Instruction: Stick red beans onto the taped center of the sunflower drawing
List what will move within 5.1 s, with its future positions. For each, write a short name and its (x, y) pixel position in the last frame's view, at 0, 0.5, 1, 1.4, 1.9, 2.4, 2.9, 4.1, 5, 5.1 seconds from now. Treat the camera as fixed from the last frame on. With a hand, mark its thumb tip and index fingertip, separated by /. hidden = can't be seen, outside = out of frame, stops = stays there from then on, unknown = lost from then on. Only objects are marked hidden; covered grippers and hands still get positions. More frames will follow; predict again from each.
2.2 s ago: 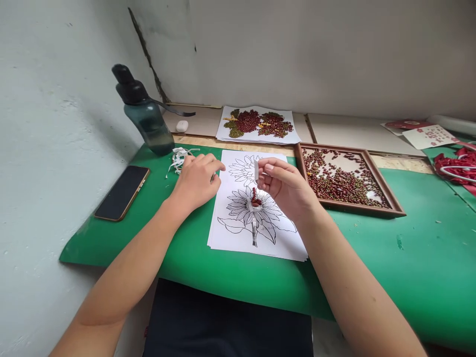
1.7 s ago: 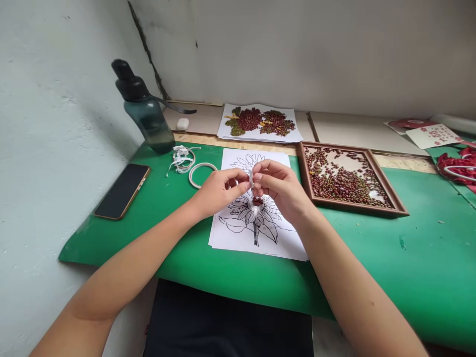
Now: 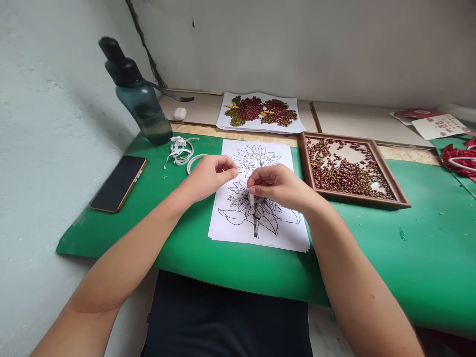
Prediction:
short white tape strip: (252, 198) (250, 198) (251, 199) (250, 199) (249, 199) (249, 199) (250, 200) (250, 201) (256, 188) (256, 187)
left hand: (239, 172)/(237, 175) (239, 184)/(240, 187) (243, 194)/(236, 194) (244, 197)/(235, 194) (243, 200)/(236, 195) (246, 200)/(235, 194) (249, 200)/(236, 194) (249, 201)/(236, 194) (247, 196)/(248, 197) (245, 194)/(248, 196)
right hand: (249, 188)/(250, 189) (248, 190)/(246, 193) (251, 191)/(246, 193) (251, 191)/(247, 193) (250, 192)/(247, 193) (250, 192)/(247, 193) (252, 192)/(248, 194) (254, 192)/(248, 195) (260, 177)/(259, 173) (261, 175)/(260, 172)

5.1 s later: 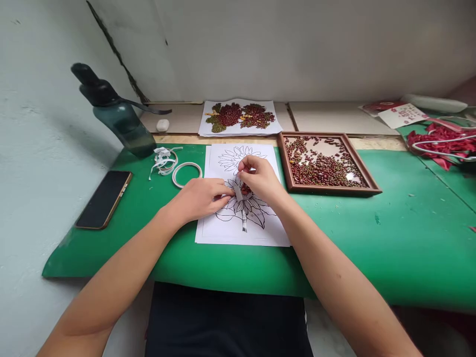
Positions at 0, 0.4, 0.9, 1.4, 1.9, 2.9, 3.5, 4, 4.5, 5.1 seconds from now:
left hand: (228, 196)/(232, 198) (230, 198)/(236, 198) (228, 198)/(237, 198) (232, 198)/(234, 197) (235, 197)/(235, 194) (238, 196)/(237, 182) (238, 195)/(236, 191) (239, 195)/(239, 193) (238, 196)/(240, 198) (234, 197)/(238, 198)
right hand: (242, 176)/(240, 173) (239, 171)/(241, 169) (249, 160)/(254, 155) (263, 153)/(267, 149) (265, 154)/(263, 150) (314, 147)/(347, 119) (287, 150)/(307, 117) (282, 150)/(302, 120) (321, 150)/(321, 126) (316, 151)/(304, 128)

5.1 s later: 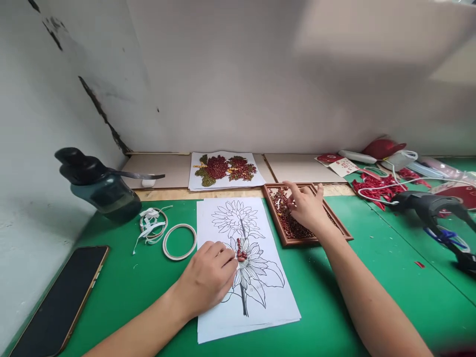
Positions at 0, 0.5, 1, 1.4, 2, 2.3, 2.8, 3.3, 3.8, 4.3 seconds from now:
left hand: (234, 270)/(237, 269) (231, 270)/(236, 269) (239, 276)/(245, 250) (238, 273)/(242, 253) (234, 269)/(237, 255) (234, 268)/(237, 255) (236, 268)/(240, 253) (238, 273)/(243, 246) (242, 285)/(249, 258) (238, 275)/(240, 250)
right hand: (294, 206)/(281, 185) (295, 202)/(293, 182) (295, 199)/(294, 181) (251, 241)/(232, 225) (240, 246)/(227, 229) (243, 243)/(228, 231) (280, 203)/(276, 185) (292, 203)/(287, 191) (292, 202)/(287, 189) (247, 242)/(230, 230)

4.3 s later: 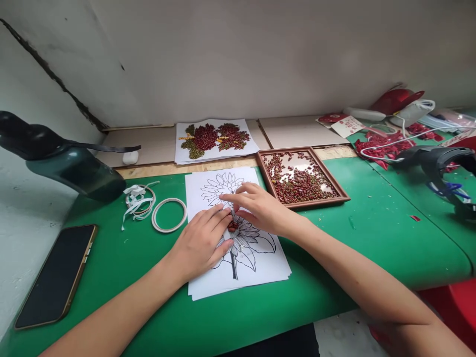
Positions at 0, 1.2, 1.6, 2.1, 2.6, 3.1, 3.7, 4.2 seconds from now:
right hand: (239, 209)/(219, 198) (244, 196)/(231, 186) (245, 196)/(232, 186) (244, 195)/(233, 186) (245, 195)/(234, 186) (245, 194)/(234, 186) (281, 165)/(275, 153) (280, 168)/(277, 162)

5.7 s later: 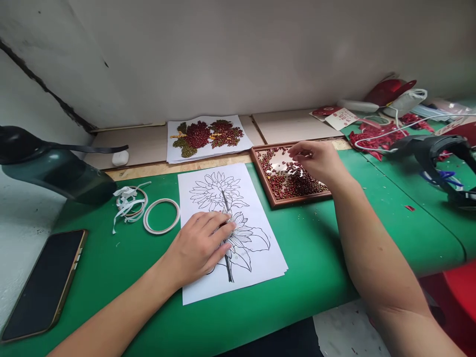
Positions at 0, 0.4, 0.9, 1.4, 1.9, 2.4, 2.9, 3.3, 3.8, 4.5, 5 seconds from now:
right hand: (297, 158)/(288, 156) (283, 166)/(280, 166) (279, 169)/(278, 171) (302, 164)/(299, 152) (295, 192)/(281, 174) (290, 176)/(285, 179) (290, 171)/(284, 171) (288, 190)/(282, 191) (283, 174)/(286, 178) (277, 162)/(290, 172) (371, 239)/(347, 231)

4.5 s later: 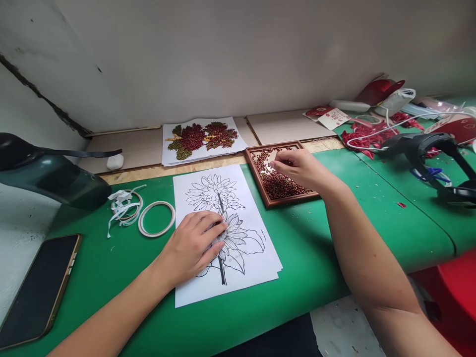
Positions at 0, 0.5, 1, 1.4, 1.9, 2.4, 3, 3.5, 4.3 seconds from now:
left hand: (220, 241)/(228, 226) (220, 240)/(228, 227) (218, 237)/(224, 228) (219, 237)/(223, 230) (216, 233)/(218, 224) (216, 233)/(218, 224) (207, 224)/(214, 213) (208, 223)/(216, 212) (204, 223)/(211, 217)
right hand: (269, 163)/(282, 172) (354, 235)/(332, 228) (257, 234)/(243, 225) (239, 156)/(238, 160) (231, 160)/(234, 152) (224, 157)/(227, 149) (295, 144)/(288, 147) (261, 162)/(259, 171) (206, 215)/(214, 222)

